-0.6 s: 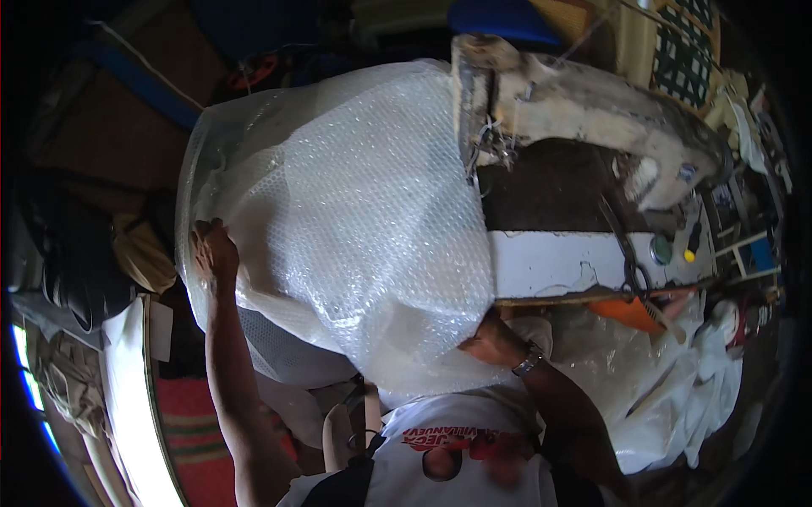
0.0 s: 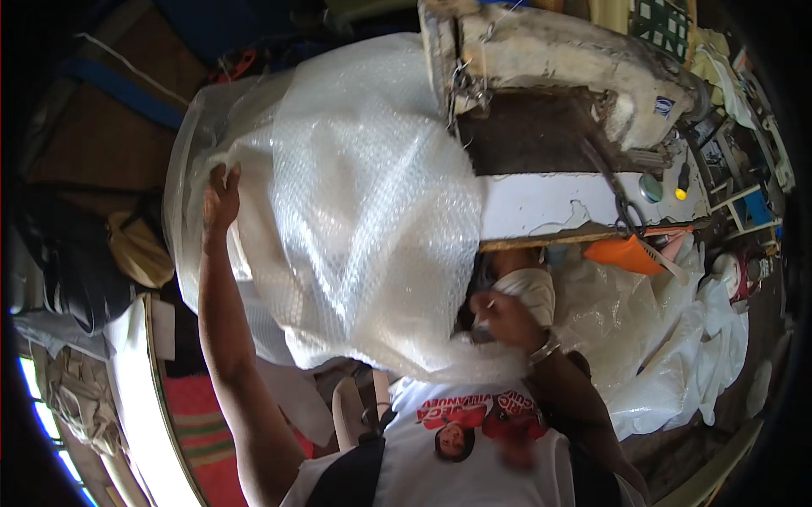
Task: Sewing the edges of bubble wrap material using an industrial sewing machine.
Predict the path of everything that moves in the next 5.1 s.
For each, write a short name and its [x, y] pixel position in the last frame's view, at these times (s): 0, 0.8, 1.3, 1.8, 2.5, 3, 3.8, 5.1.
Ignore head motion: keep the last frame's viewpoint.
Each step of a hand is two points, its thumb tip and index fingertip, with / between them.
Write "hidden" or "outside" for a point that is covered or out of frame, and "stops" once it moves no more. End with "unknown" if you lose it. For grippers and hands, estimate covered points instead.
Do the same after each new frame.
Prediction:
large translucent bubble wrap sheet: [340, 213] [364, 220] [366, 207] [347, 190] [335, 173] [338, 176] [355, 189] [346, 190]
left hand: [232, 171]/[230, 175] [291, 184]/[275, 165] [441, 260]/[450, 229] [439, 265]/[444, 227] [439, 262]/[439, 228] [443, 269]/[439, 227] [427, 257]/[439, 236] [427, 113]/[432, 100]
right hand: [468, 315]/[470, 306] [423, 370]/[444, 354] [448, 361]/[461, 352] [458, 189]/[454, 158] [458, 215]/[450, 189] [457, 248]/[450, 220] [498, 271]/[488, 250] [479, 249]/[459, 235]

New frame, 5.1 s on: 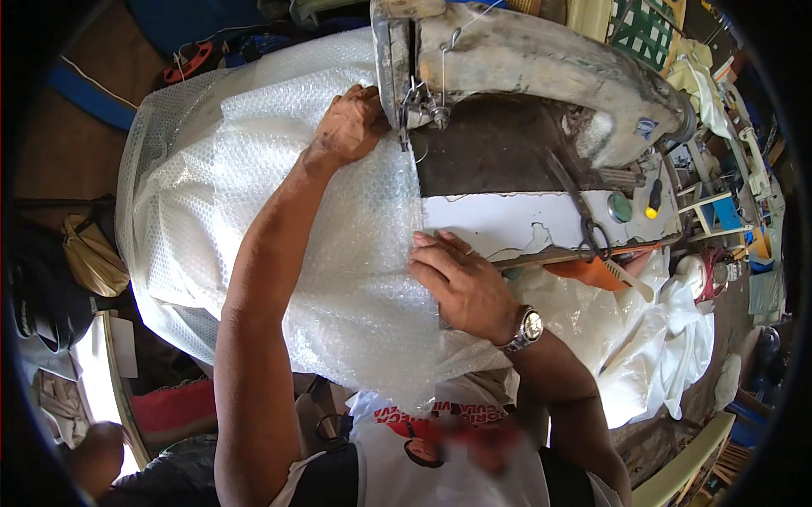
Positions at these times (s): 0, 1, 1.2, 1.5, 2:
large translucent bubble wrap sheet: [292, 213] [317, 176] [300, 185] [283, 196] [266, 214]
left hand: [386, 122]/[392, 107] [381, 68]/[386, 53] [363, 61]/[368, 47] [202, 159]/[171, 149] [147, 272]/[154, 296]
right hand: [435, 283]/[414, 268] [428, 194]/[411, 178] [429, 191]/[407, 174] [443, 190]/[417, 163] [474, 342]/[476, 305]

